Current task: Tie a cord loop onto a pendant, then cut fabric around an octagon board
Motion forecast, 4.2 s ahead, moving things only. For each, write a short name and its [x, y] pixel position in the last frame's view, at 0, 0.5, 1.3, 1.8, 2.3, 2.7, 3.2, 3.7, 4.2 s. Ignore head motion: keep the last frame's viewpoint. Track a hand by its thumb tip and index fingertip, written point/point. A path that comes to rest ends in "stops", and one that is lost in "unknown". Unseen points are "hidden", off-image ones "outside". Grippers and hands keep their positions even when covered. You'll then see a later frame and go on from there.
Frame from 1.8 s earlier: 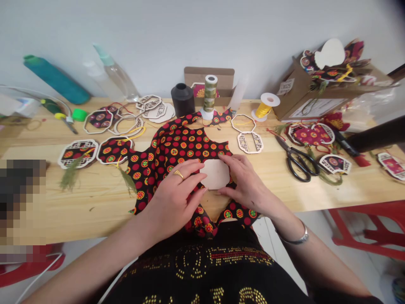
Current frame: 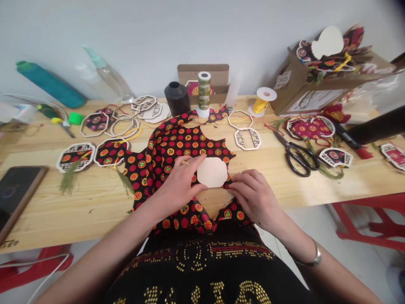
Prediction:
left hand: [205, 183]/[206, 156] [206, 182]/[207, 156] [203, 179]/[205, 155] [203, 180]/[205, 155] [202, 180]/[205, 156] [198, 176]/[205, 155] [196, 176]/[204, 155] [191, 180]/[204, 156] [191, 181]/[204, 155]
right hand: [232, 189]/[226, 188] [235, 188]/[227, 189] [237, 188]/[228, 189] [237, 187]/[229, 188] [237, 181]/[230, 176] [223, 178]/[219, 154] [217, 182]/[213, 156] [218, 183]/[211, 159] [219, 182]/[212, 161]

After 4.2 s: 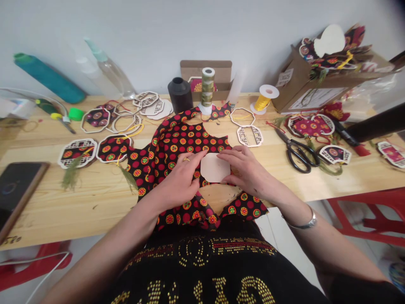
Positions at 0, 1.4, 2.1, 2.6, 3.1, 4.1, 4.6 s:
left hand: [194, 177]/[207, 152] [195, 178]/[206, 153] [195, 177]/[206, 152] [195, 178]/[206, 152] [195, 177]/[207, 152] [209, 175]/[212, 162] [210, 177]/[213, 165]
right hand: [223, 178]/[215, 157] [222, 180]/[216, 156] [225, 175]/[221, 150] [222, 180]/[217, 154] [222, 180]/[217, 155] [244, 188]/[232, 179] [245, 193]/[228, 185]

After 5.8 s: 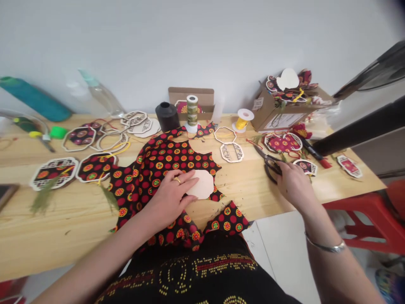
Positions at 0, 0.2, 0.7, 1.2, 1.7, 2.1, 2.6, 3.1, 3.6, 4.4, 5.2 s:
black fabric with red and orange dots: [159, 169] [159, 169] [159, 169] [159, 169] [159, 169] [159, 169] [157, 170] [157, 170] [169, 171] [178, 188] [172, 204]
black scissors: [270, 164] [269, 164] [301, 175] [257, 195] [246, 173] [241, 168] [248, 169] stops
left hand: [194, 194]/[197, 179] [194, 194]/[198, 181] [193, 194]/[198, 181] [193, 193]/[198, 182] [193, 190]/[199, 183] [192, 192]/[198, 182] [191, 192]/[198, 182] [189, 192]/[199, 183] [173, 177]/[160, 174] [180, 171]/[174, 171] [181, 179]/[172, 166]
right hand: [279, 173]/[275, 163] [281, 172]/[277, 164] [298, 180]/[299, 175] [249, 200]/[252, 200] [243, 177]/[249, 167] [234, 171]/[232, 164] [205, 167]/[202, 162] [204, 189]/[192, 187] [206, 193]/[195, 191] [206, 190]/[196, 192] [207, 189]/[196, 189]

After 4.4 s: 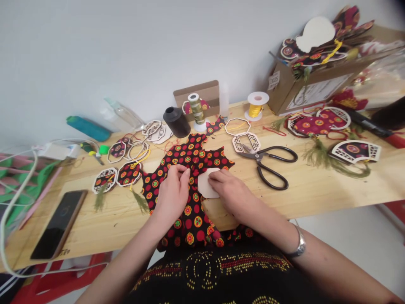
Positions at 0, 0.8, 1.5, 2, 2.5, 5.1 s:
black fabric with red and orange dots: [192, 187] [189, 202] [189, 206] [185, 201] [183, 191] hidden
left hand: [190, 171]/[187, 171] [194, 179]/[186, 167] [198, 181]/[192, 180] [203, 155]/[211, 149] unknown
right hand: [219, 188]/[209, 190] [220, 187]/[209, 188] [220, 187]/[208, 188] [218, 185]/[204, 182] [220, 187]/[209, 190] [217, 187]/[205, 189]

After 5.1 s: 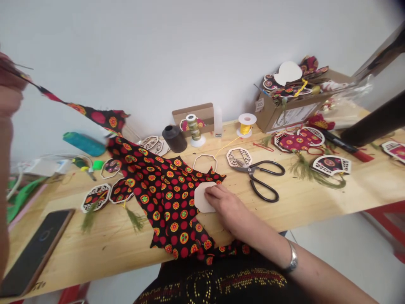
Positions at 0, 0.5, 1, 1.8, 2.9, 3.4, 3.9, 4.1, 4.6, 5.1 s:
thin red cord: hidden hidden hidden [202, 130] hidden hidden hidden hidden [158, 106] [169, 138]

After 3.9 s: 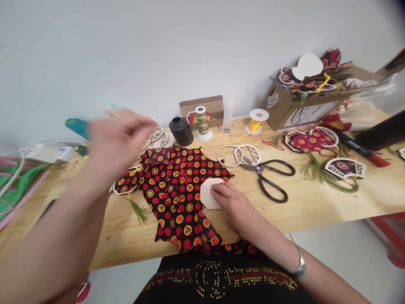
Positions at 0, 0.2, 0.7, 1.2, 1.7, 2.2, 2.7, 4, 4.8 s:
black fabric with red and orange dots: [178, 191] [184, 194] [179, 192] [179, 192] [181, 193] [186, 195] [185, 195] [182, 195] [188, 196]
thin red cord: hidden hidden [168, 95] [179, 129] stops
left hand: [150, 127]/[156, 124] [188, 175]/[189, 172] [163, 95]/[154, 76] [141, 147]/[134, 124] [161, 193]/[158, 200] [185, 194]/[184, 189] [179, 191]/[180, 182] [155, 200]/[143, 230] [185, 208]/[185, 194]

